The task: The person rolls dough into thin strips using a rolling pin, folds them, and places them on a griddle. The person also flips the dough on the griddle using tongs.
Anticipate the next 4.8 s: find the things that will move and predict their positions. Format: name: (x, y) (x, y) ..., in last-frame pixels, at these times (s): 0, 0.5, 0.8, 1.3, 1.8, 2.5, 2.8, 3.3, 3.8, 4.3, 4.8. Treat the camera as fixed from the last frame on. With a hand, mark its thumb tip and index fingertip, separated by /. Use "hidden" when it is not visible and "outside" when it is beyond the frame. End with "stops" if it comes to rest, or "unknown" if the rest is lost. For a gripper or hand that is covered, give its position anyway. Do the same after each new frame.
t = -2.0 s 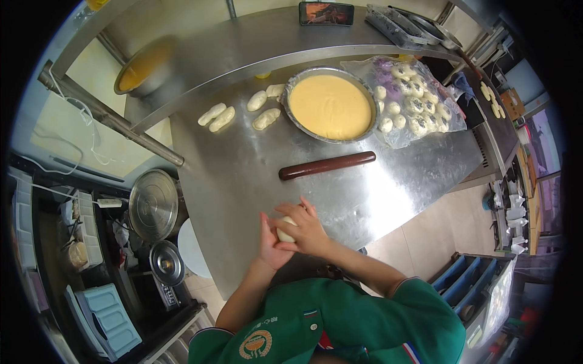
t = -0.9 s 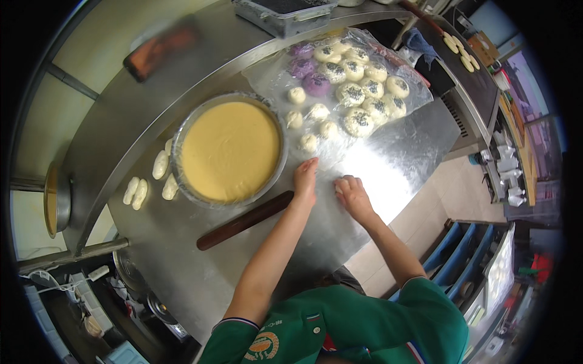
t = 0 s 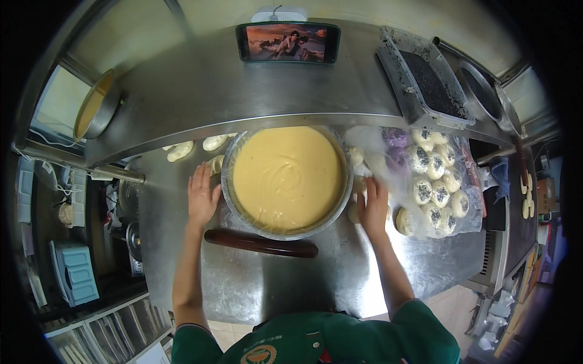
long piece of white dough: (217, 164) (230, 151) (186, 230) (199, 247) (238, 284) (238, 288) (239, 301) (240, 297) (234, 289) (212, 282) (233, 283)
left hand: (218, 185)/(211, 167) (228, 154)/(227, 145) (191, 231)/(189, 220) (205, 251)/(198, 240) (234, 280)/(236, 270) (239, 297)/(237, 278) (241, 313)/(241, 295) (233, 302)/(229, 284) (222, 278)/(221, 271) (207, 282)/(198, 260) (215, 287)/(207, 262)
right hand: (359, 194)/(365, 178) (293, 243)/(291, 228) (286, 234)/(283, 223) (236, 288)/(232, 271) (255, 290)/(252, 279) (254, 295)/(255, 281) (254, 310)/(253, 292) (265, 305)/(270, 287) (265, 287)/(268, 279) (253, 280)/(249, 274) (299, 276)/(297, 273)

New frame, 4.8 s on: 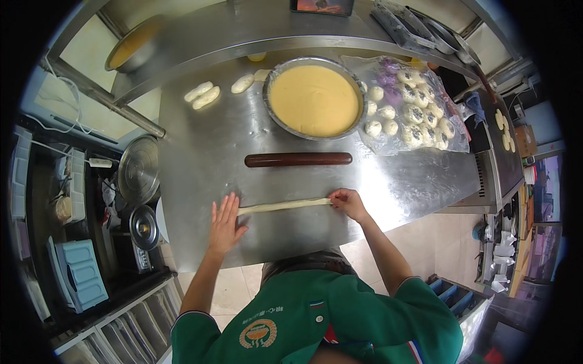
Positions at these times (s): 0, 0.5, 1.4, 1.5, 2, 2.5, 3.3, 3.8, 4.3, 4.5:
dark wooden rolling pin: (299, 159) (299, 159) (297, 158) (301, 159) (278, 231) (252, 210) (253, 198) (255, 224) (308, 200) (302, 197)
left hand: (252, 231)/(242, 201) (325, 224)/(321, 193) (250, 227)/(237, 201) (251, 227)/(237, 201) (227, 234)/(224, 210) (230, 217)/(219, 196) (233, 202)/(232, 179) (239, 234)/(226, 212) (285, 213)/(282, 192) (282, 198)/(276, 174)
right hand: (331, 200)/(329, 198) (337, 200)/(338, 197) (317, 169)/(314, 152) (321, 167)/(318, 153) (304, 236)/(296, 220) (266, 215)/(273, 191) (267, 205)/(269, 182) (265, 231)/(271, 198) (320, 211)/(327, 185) (314, 199)/(323, 172)

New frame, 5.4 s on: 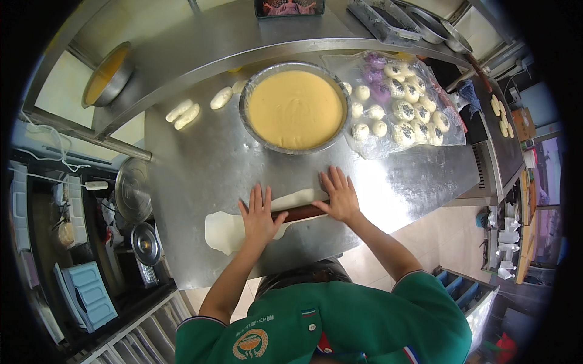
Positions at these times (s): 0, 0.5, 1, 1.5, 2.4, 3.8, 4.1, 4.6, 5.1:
dark wooden rolling pin: (299, 213) (292, 229) (284, 228) (271, 226) (244, 248) (285, 178) (279, 163) stops
long piece of white dough: (284, 205) (284, 205) (284, 205) (284, 205) (284, 205) (284, 205) (269, 212) (260, 220) (300, 207)
left hand: (284, 214)/(267, 189) (274, 239)/(265, 216) (267, 236)/(261, 215) (251, 217)/(238, 196) (226, 243)/(213, 224) (272, 186)/(270, 166) (296, 221)/(293, 196) (310, 235)/(293, 202) (379, 213)/(380, 188)
right hand: (314, 201)/(325, 172) (317, 231)/(310, 215) (301, 232)/(295, 216) (282, 232)/(275, 213) (246, 254)/(240, 241) (332, 193)/(344, 180) (334, 203)/(339, 202) (342, 193)/(337, 196) (406, 184)/(407, 183)

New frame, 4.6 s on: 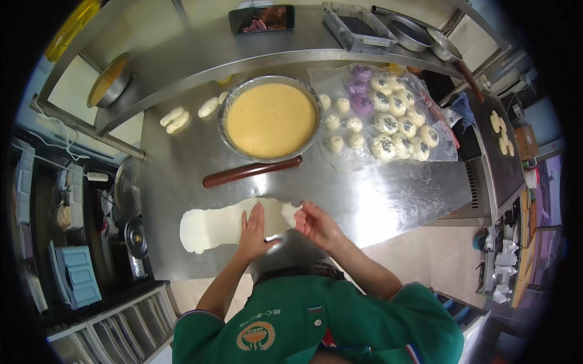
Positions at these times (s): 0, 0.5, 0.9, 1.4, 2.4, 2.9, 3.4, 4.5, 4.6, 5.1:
long piece of white dough: (239, 224) (284, 215) stops
left hand: (279, 241)/(264, 208) (353, 227)/(355, 202) (237, 218)/(219, 197) (204, 216)/(182, 201) (183, 241)/(168, 227) (230, 271)/(220, 246) (222, 238)/(209, 216) (211, 235)/(200, 213) (212, 252)/(200, 227) (219, 241)/(204, 215)
right hand: (307, 202)/(303, 204) (387, 200)/(388, 199) (389, 191)/(387, 189) (258, 157)/(263, 151) (211, 269)/(194, 245) (257, 165)/(259, 150) (254, 211)/(250, 199) (209, 247)/(211, 218) (217, 254)/(212, 227) (332, 194)/(359, 186)

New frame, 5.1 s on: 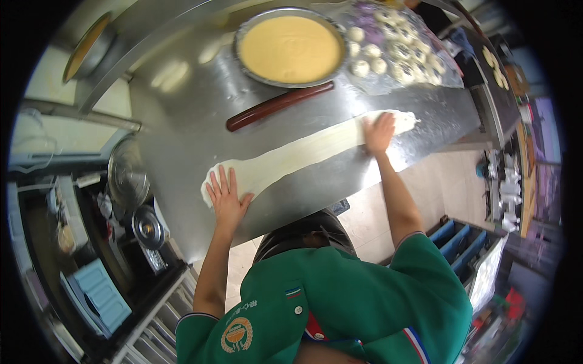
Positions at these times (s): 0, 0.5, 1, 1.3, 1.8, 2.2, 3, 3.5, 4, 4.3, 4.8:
long piece of white dough: (310, 149) (310, 149) (310, 149) (310, 149) (310, 149) (306, 151) (301, 152) (298, 152) (294, 154) (293, 153) (280, 160)
left hand: (249, 197)/(227, 172) (263, 212)/(251, 188) (266, 218)/(262, 200) (277, 242)/(277, 229) (253, 277)/(233, 266) (221, 195)/(199, 185) stops
right hand: (355, 119)/(381, 108) (361, 126)/(383, 112) (299, 103)/(297, 84) (362, 122)/(381, 103) (395, 124)/(408, 113) (396, 124)/(398, 112) (395, 126)/(393, 118) (390, 127)/(385, 121) (383, 133)/(374, 121) (377, 129)/(375, 118) (362, 146)/(354, 132)

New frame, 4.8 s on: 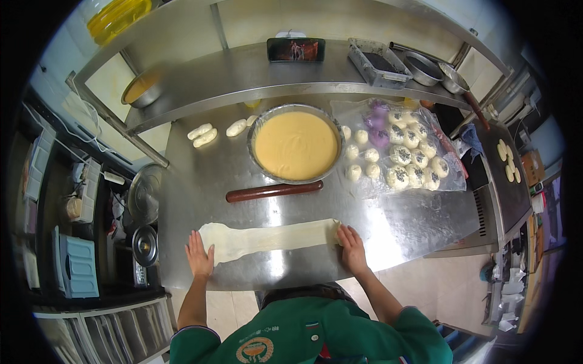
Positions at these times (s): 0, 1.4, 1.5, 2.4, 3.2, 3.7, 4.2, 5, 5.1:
long piece of white dough: (271, 238) (256, 244) (256, 242) (236, 246) (236, 248) (231, 247) (229, 247) (210, 249) (214, 253)
left hand: (212, 248)/(196, 233) (214, 250)/(199, 235) (214, 249)/(200, 234) (213, 258)/(204, 234) (224, 259)/(222, 233) (217, 262)/(209, 236) (214, 261)/(205, 236) (202, 258)/(198, 236) (203, 252)/(202, 230)
right hand: (343, 246)/(337, 232) (291, 244)/(297, 231) (288, 245)/(294, 231) (246, 258)/(244, 244) (231, 250)/(229, 241) (222, 253)/(220, 244) (219, 250)/(215, 239) (202, 255)/(196, 240) (212, 251)/(209, 235)

